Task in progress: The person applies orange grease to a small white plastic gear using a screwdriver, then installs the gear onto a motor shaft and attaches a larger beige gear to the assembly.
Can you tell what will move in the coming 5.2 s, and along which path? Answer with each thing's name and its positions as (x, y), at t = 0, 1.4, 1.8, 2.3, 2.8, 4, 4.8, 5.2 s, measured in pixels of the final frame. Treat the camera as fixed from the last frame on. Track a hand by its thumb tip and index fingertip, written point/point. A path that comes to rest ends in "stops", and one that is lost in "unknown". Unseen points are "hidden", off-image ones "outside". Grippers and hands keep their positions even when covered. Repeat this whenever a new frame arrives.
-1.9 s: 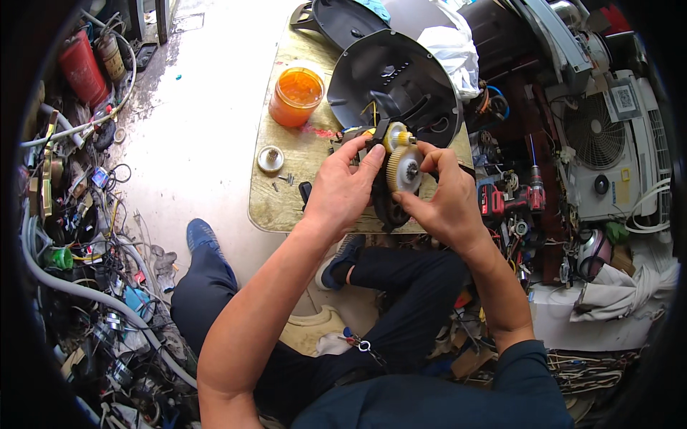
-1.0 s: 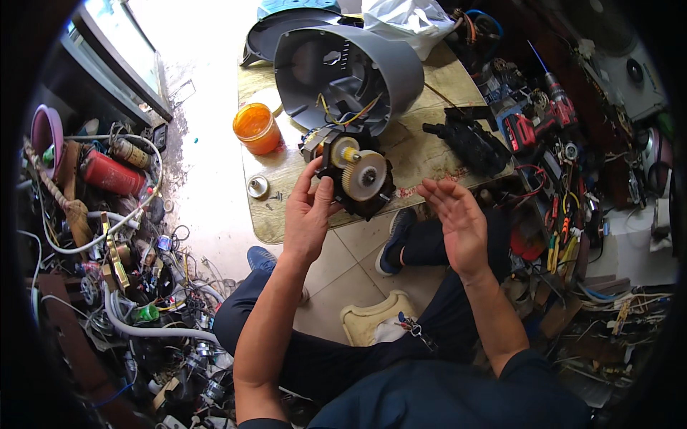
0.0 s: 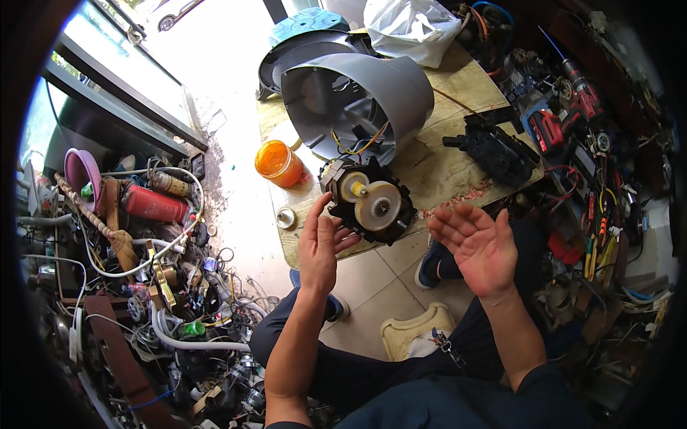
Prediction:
black plastic gearbox cover: (498, 151) (498, 151) (498, 151) (498, 140) (451, 250) (465, 295) (468, 279) (485, 242)
left hand: (323, 213)/(328, 194) (257, 235)/(286, 208) (361, 286)/(373, 249) (434, 286)/(432, 262) (436, 273)/(437, 248) (431, 278)/(447, 275) (415, 257)/(424, 242) (349, 235)/(365, 236)
right hand: (508, 211)/(459, 206) (521, 202)/(550, 162) (484, 177)/(504, 113) (496, 180)/(520, 108) (439, 296)/(486, 224) (499, 315)/(457, 280) (484, 313)/(446, 246) (519, 269)/(453, 212)

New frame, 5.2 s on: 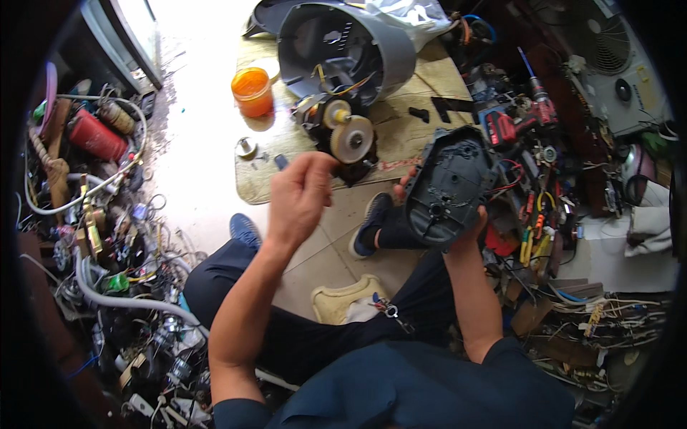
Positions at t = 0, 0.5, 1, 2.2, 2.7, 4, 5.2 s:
black plastic gearbox cover: (451, 187) (447, 188) (451, 189) (405, 153) (414, 149) (406, 148) (368, 151)
left hand: (325, 158)/(335, 167) (277, 137)/(306, 149) (263, 133)/(298, 144) (298, 144)/(324, 141) (297, 144)/(326, 141) (293, 141)/(331, 139) (354, 163)/(322, 136)
right hand: (485, 209)/(420, 160) (488, 207)/(420, 162) (487, 206)/(423, 160) (370, 187)/(404, 132) (378, 184)/(411, 128) (360, 183)/(400, 126) (349, 175)/(385, 125)

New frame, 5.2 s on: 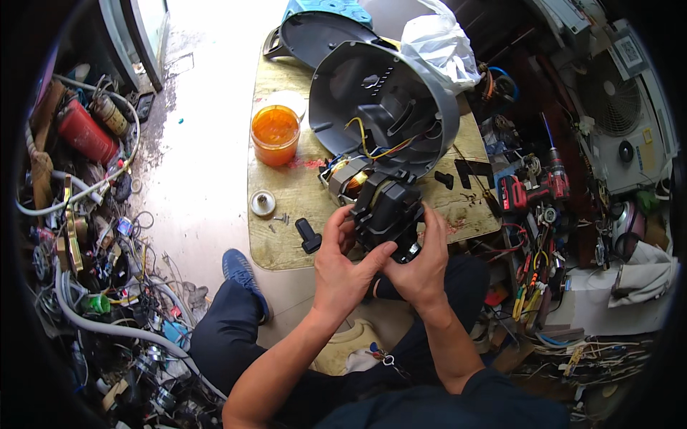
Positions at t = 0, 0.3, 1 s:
black plastic gearbox cover: (392, 218) (389, 215) (393, 202)
left hand: (391, 245)/(354, 206) (389, 243)/(348, 197) (392, 217)/(358, 180)
right hand: (377, 249)/(423, 204) (373, 252)/(421, 203) (381, 246)/(429, 189)

